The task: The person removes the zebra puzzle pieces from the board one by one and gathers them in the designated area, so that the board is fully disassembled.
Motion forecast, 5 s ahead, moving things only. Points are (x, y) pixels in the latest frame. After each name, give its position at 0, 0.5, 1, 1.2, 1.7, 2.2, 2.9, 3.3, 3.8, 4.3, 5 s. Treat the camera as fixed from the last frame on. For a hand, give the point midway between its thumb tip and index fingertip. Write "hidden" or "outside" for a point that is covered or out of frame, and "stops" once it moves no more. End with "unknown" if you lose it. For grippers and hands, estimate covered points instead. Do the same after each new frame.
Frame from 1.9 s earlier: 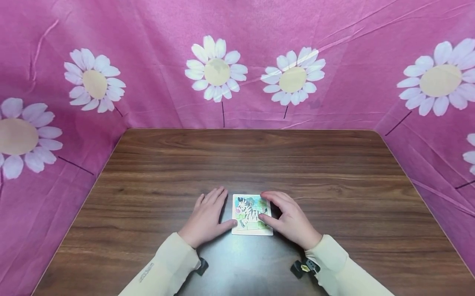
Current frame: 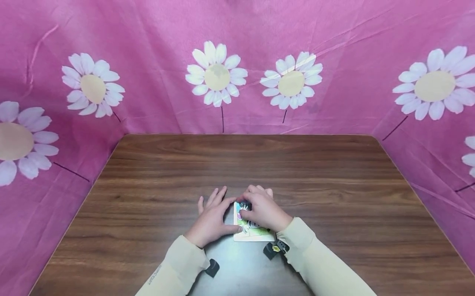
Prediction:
blue puzzle piece with zebra head: (243, 208) (243, 208) (243, 206) (241, 208) (242, 207) (243, 207) (255, 198) (270, 193) (285, 189) stops
right hand: (242, 210) (242, 210) (243, 210) (241, 210) (243, 208) (246, 207) (261, 199) (275, 194) (292, 192) (296, 191) (297, 191)

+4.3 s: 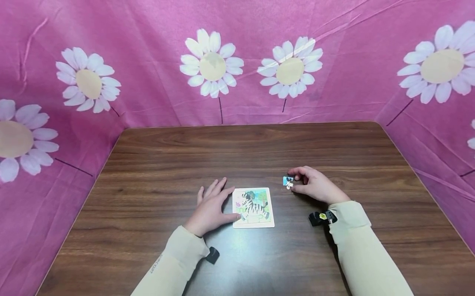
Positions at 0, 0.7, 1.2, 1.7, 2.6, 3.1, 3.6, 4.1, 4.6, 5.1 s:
blue puzzle piece with zebra head: (288, 182) (288, 180) (294, 179) stops
right hand: (296, 182) (297, 181) (303, 180) (305, 179) (307, 178) (302, 177) (287, 184) (272, 187) (258, 192) (254, 198)

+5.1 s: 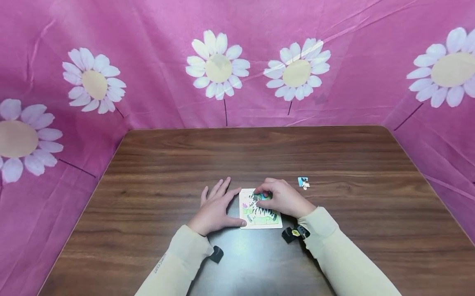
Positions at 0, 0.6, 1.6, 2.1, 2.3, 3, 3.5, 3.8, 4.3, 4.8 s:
blue puzzle piece with zebra mane: (259, 197) (259, 197) (259, 196) (259, 196) (259, 197) (260, 189) (271, 183) (284, 185) (300, 180) (315, 178)
right hand: (259, 201) (260, 200) (261, 201) (261, 202) (264, 201) (268, 193) (283, 186) (294, 183) (312, 177) (328, 175)

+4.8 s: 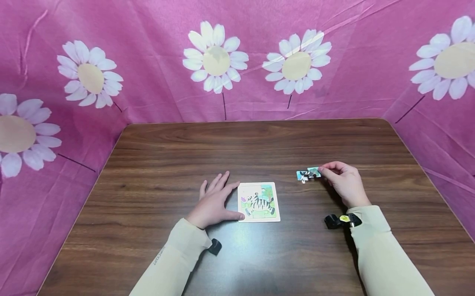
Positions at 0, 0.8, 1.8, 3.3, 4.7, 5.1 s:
blue puzzle piece with zebra mane: (314, 173) (320, 175) hidden (322, 182) stops
green and blue corner puzzle piece: (267, 190) (267, 190) (267, 190) (267, 198) (276, 196) (284, 196)
right hand: (327, 170) (334, 172) (298, 177) (272, 201) (284, 197) (291, 199)

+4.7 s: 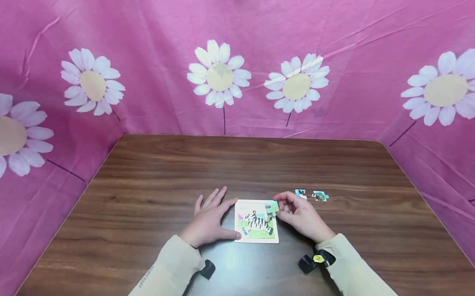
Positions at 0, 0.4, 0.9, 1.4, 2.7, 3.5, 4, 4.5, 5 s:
green and blue corner puzzle piece: (272, 207) (280, 208) (289, 210) (306, 206) (338, 196) stops
right hand: (280, 209) (288, 212) (298, 212) (316, 208) (349, 197) (346, 195) (334, 192) (305, 196) (284, 203)

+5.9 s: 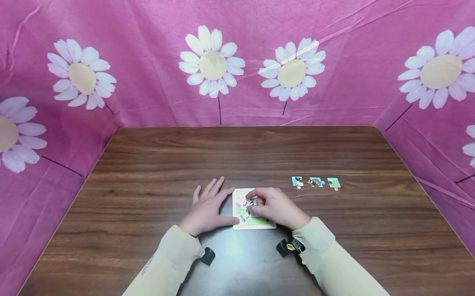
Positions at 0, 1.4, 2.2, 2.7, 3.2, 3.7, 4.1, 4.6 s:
green puzzle piece with pink flower: (242, 208) (243, 209) (244, 205) (255, 197) (270, 202) (280, 206) (292, 204) (301, 201)
right hand: (251, 207) (251, 212) (252, 206) (266, 204) (283, 206) (294, 211) (306, 208) (314, 204)

